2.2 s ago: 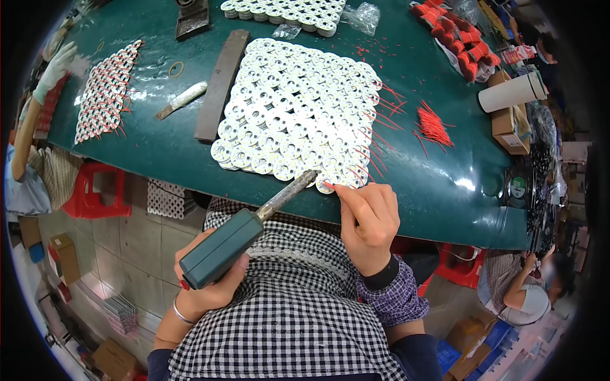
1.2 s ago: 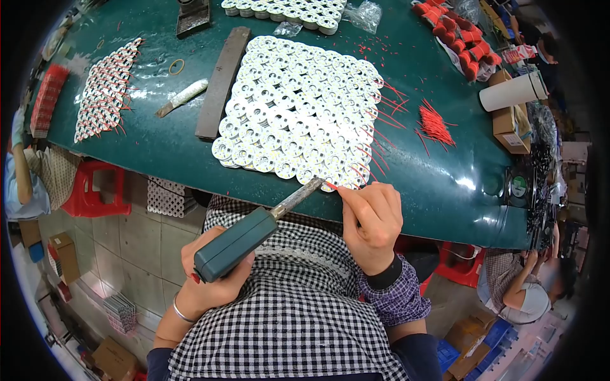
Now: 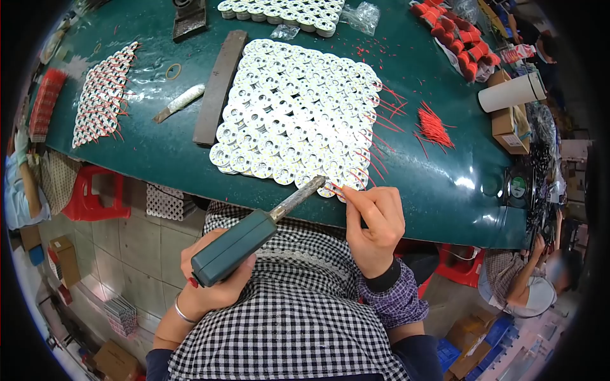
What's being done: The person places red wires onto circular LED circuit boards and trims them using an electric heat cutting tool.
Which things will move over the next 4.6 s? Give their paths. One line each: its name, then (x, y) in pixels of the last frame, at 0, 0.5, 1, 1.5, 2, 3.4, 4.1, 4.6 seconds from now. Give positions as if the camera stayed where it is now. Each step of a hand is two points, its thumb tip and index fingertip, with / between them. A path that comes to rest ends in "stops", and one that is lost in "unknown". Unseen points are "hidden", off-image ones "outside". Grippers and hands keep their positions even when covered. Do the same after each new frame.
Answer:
dark green soldering gun: (249, 235) (253, 234) (257, 233) (241, 232) (253, 219) (233, 210) (233, 207) (234, 212)
small bunch of red wires: (338, 189) (339, 188) (340, 189) (341, 189) (337, 173) (345, 178) stops

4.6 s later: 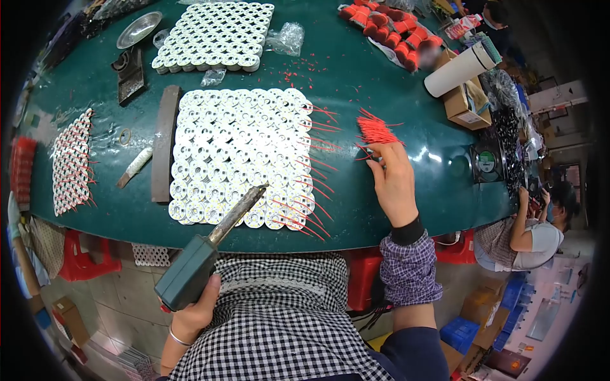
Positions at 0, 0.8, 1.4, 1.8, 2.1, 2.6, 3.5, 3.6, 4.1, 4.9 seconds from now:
dark green soldering gun: (199, 257) (200, 257) (201, 256) (196, 256) (195, 247) (210, 250) (222, 252) (222, 252) (205, 249) (217, 240)
small bunch of red wires: hidden (367, 142) (375, 158) (331, 179) (298, 194) (283, 198) (285, 200) (285, 200) (286, 186) (283, 184)
left hand: (215, 280)/(207, 269) (215, 279)/(206, 266) (215, 277)/(207, 263) (213, 280)/(201, 262) (211, 278)/(194, 248) (219, 274)/(214, 258) (224, 272)/(217, 262) (224, 272)/(217, 261) (215, 273)/(207, 254) (219, 258)/(215, 247)
right hand: (373, 163)/(373, 149) (375, 156)/(372, 151) (385, 163)/(382, 159) (366, 181)/(365, 179) (310, 202)/(301, 193) (291, 207)/(285, 197) (297, 207)/(290, 196) (297, 207)/(289, 196) (295, 193)/(289, 183) (292, 191)/(285, 181)

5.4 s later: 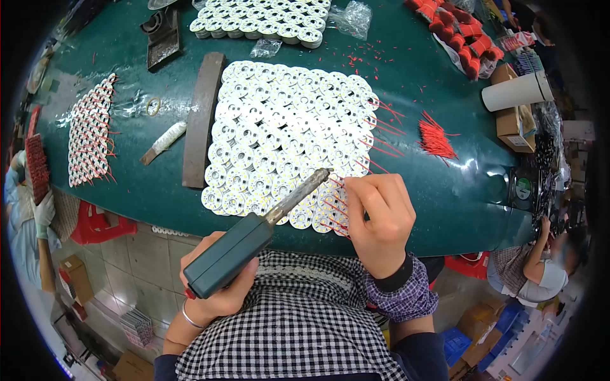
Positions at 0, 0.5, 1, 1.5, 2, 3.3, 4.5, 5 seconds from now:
dark green soldering gun: (244, 239) (263, 231) (182, 245) (38, 235) (254, 227) (229, 216) (233, 210) (212, 203)
small bunch of red wires: (341, 179) (342, 175) (343, 176) (343, 176) (344, 177) (370, 173) stops
left hand: (251, 266)/(246, 247) (264, 252)/(262, 238) (185, 258)/(166, 241) (83, 277)/(67, 237) (258, 255)/(255, 239) (241, 247)/(228, 219) (245, 244)/(230, 210) (231, 239)/(211, 202)
right hand: (353, 191)/(354, 183) (354, 188)/(354, 179) (354, 189)/(353, 180) (357, 190)/(356, 183) (356, 191)/(356, 187) (458, 148)/(459, 146) (444, 133)/(444, 130) (452, 137)/(451, 132)

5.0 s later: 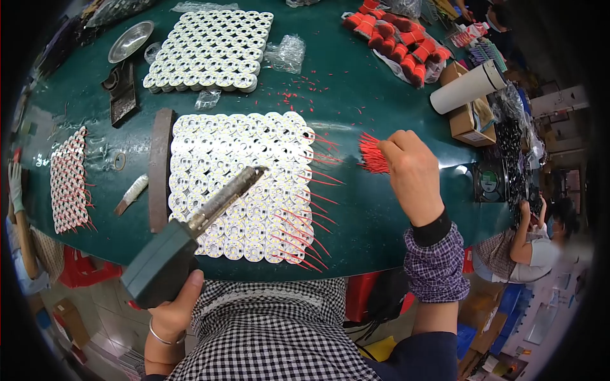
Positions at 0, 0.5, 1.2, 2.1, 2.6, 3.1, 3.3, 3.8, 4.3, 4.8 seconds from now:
dark green soldering gun: (174, 246) (111, 206) (207, 157) (224, 162) (200, 153) (194, 152) (201, 166) (213, 169) (207, 173) (204, 181)
small bunch of red wires: (379, 146) (360, 135) (298, 132) (301, 136) (301, 137) (291, 135) (284, 137) (284, 138) (284, 138) (288, 146)
left hand: (194, 274)/(173, 245) (142, 240)/(118, 202) (217, 190)/(208, 175) (228, 188)/(224, 174) (214, 187)/(205, 169) (211, 185)/(201, 165) (212, 195)/(203, 180) (217, 195)/(212, 182) (216, 202)/(210, 183) (214, 209)/(206, 192)
right hand: (389, 154)/(387, 150) (370, 144)/(367, 141) (312, 143)/(305, 128) (314, 147)/(310, 133) (316, 150)/(311, 134) (311, 142)/(303, 129) (301, 145)/(293, 130) (302, 146)/(292, 131) (302, 148)/(291, 131) (305, 160)/(297, 142)

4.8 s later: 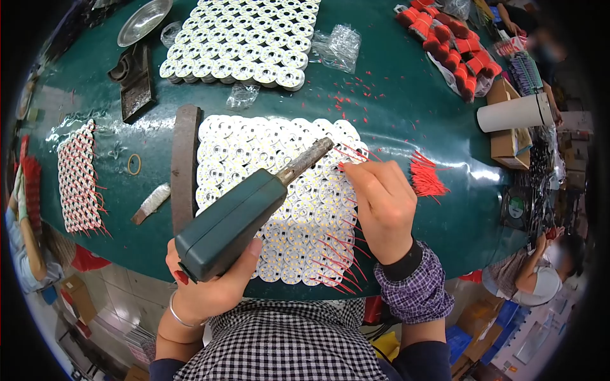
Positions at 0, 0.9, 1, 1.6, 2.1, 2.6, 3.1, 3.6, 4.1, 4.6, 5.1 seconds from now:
dark green soldering gun: (244, 211) (265, 218) (265, 218) (258, 217) (268, 219) (263, 218) (270, 217) (241, 224) (253, 226) (257, 227) (240, 233)
small bunch of red wires: (341, 167) (342, 171) (341, 170) (341, 173) (341, 174) (342, 173) (342, 172) (344, 176) (335, 175) (334, 176) (339, 181)
left hand: (257, 245)/(248, 226) (266, 249)/(261, 235) (266, 248)/(260, 237) (262, 250)/(259, 233) (267, 248)/(261, 242) (267, 247)/(261, 237) (270, 247)/(263, 238) (259, 259)/(246, 231) (258, 255)/(253, 237) (260, 255)/(255, 239) (250, 270)/(238, 237)
right hand: (358, 184)/(354, 165) (357, 188)/(354, 170) (356, 188)/(354, 171) (355, 188)/(353, 174) (359, 185)/(354, 171) (360, 185)/(354, 170) (361, 185)/(355, 169) (358, 190)/(357, 174) (351, 189)/(345, 176) (351, 189)/(345, 176) (354, 195)/(351, 180)

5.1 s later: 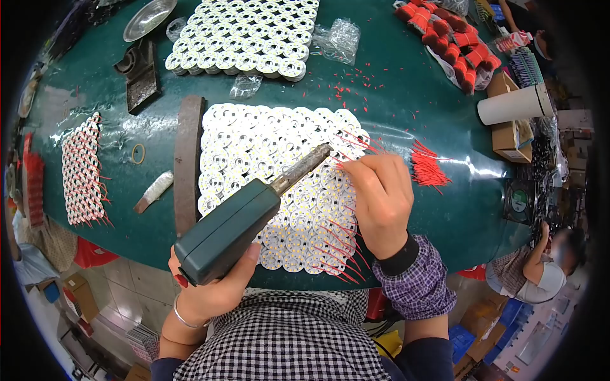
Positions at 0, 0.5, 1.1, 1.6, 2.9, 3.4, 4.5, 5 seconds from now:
dark green soldering gun: (241, 217) (258, 227) (265, 228) (242, 233) (249, 238) stops
small bunch of red wires: (340, 166) (340, 179) (340, 179) (338, 185) (331, 185) stops
left hand: (251, 255)/(239, 220) (264, 258)/(258, 239) (266, 257)/(261, 244) (256, 267)/(246, 243) (257, 265)/(252, 251) stops
right hand: (355, 180)/(351, 165) (356, 194)/(352, 178) (354, 194)/(351, 178) (352, 200)/(349, 185) (346, 200)/(342, 187) (345, 200)/(340, 187) stops

